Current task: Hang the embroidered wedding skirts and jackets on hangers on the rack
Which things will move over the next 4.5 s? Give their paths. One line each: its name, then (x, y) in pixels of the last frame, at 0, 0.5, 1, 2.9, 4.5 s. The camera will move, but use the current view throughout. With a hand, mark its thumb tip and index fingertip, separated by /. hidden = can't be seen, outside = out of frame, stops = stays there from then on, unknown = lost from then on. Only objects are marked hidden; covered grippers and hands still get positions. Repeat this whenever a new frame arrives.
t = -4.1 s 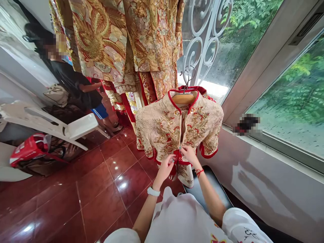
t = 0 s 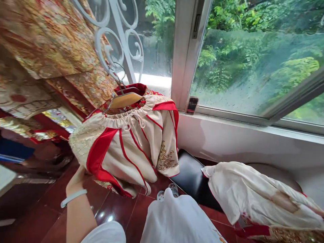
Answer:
cream skirt with red trim: (129, 145) (138, 135) (147, 132) (135, 143) (133, 148)

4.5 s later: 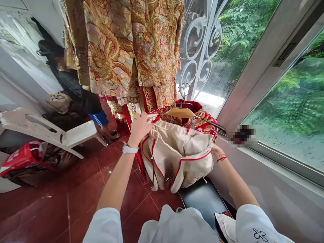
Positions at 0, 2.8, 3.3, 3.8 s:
cream skirt with red trim: (177, 154) hidden (232, 222) (231, 210)
light wooden hanger: (181, 113) hidden (232, 220) (229, 213)
red embroidered jacket: (200, 120) (178, 136) (177, 133) (175, 137)
left hand: (151, 125)/(149, 119) (187, 132)/(184, 130) (182, 141)/(181, 142) unknown

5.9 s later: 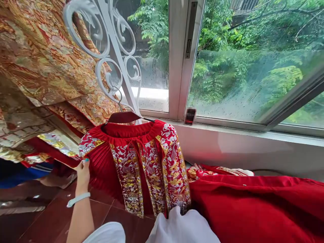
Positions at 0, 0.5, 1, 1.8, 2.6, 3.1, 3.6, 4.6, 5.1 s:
red embroidered skirt: (136, 165) (133, 152) (137, 148) (137, 154) (146, 147) (143, 148) (142, 148) (142, 146) (144, 149)
left hand: (86, 158)/(86, 166) (121, 159)/(113, 158) (138, 140)/(137, 140) (152, 166)/(157, 164) (138, 154)/(139, 154) (140, 161)/(142, 161) unknown

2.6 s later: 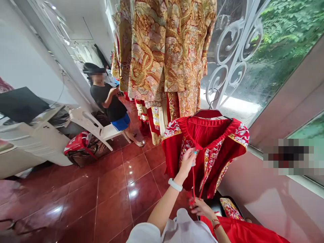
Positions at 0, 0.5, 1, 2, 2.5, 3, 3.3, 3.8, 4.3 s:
red embroidered skirt: (204, 150) (202, 149) (201, 149) (202, 146) (200, 150) (196, 192) (195, 203) (220, 224) (203, 212)
left hand: (197, 151)/(197, 151) (196, 158)/(196, 159) unknown
right hand: (189, 189)/(193, 196) (199, 145)/(198, 150) (199, 146)/(201, 151) (213, 136)/(230, 131) (230, 131)/(225, 129) (222, 178)/(219, 179) (218, 194)/(214, 191) outside/(281, 241) outside/(240, 239)

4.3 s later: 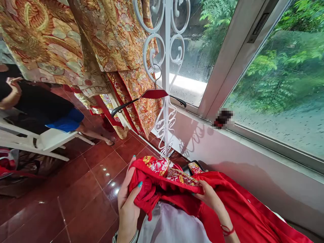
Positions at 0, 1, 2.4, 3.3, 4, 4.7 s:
red embroidered skirt: (165, 184) (153, 166) (159, 135) (154, 142) (150, 145) (150, 145)
left hand: (141, 181)/(134, 167) (122, 157)/(124, 142) (120, 109)/(129, 98) (131, 109)/(141, 105) (126, 110)/(129, 105) (103, 116)/(106, 117)
right hand: (196, 194)/(195, 188) (187, 151)/(183, 151) (198, 113)/(190, 111) (197, 112)/(189, 112) (193, 113)/(185, 113) (196, 111)/(188, 111)

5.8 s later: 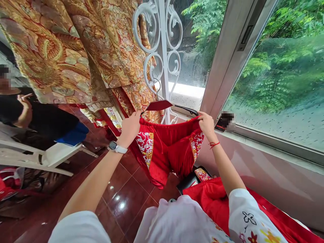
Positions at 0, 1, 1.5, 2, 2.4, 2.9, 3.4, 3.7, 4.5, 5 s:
red embroidered skirt: (170, 148) (167, 145) (163, 138) (164, 139) (165, 139) (164, 140) (164, 140) (164, 139) stops
left hand: (136, 121)/(141, 113) (143, 124)/(143, 116) (152, 148)/(149, 138) unknown
right hand: (201, 121)/(193, 120) (186, 126)/(173, 116) (166, 155)/(164, 147) (167, 171)/(164, 168) (169, 173)/(167, 168) (170, 170)/(167, 172) (170, 168)/(167, 171) (169, 165)/(167, 168) (166, 167)/(164, 169) (165, 159)/(163, 162)

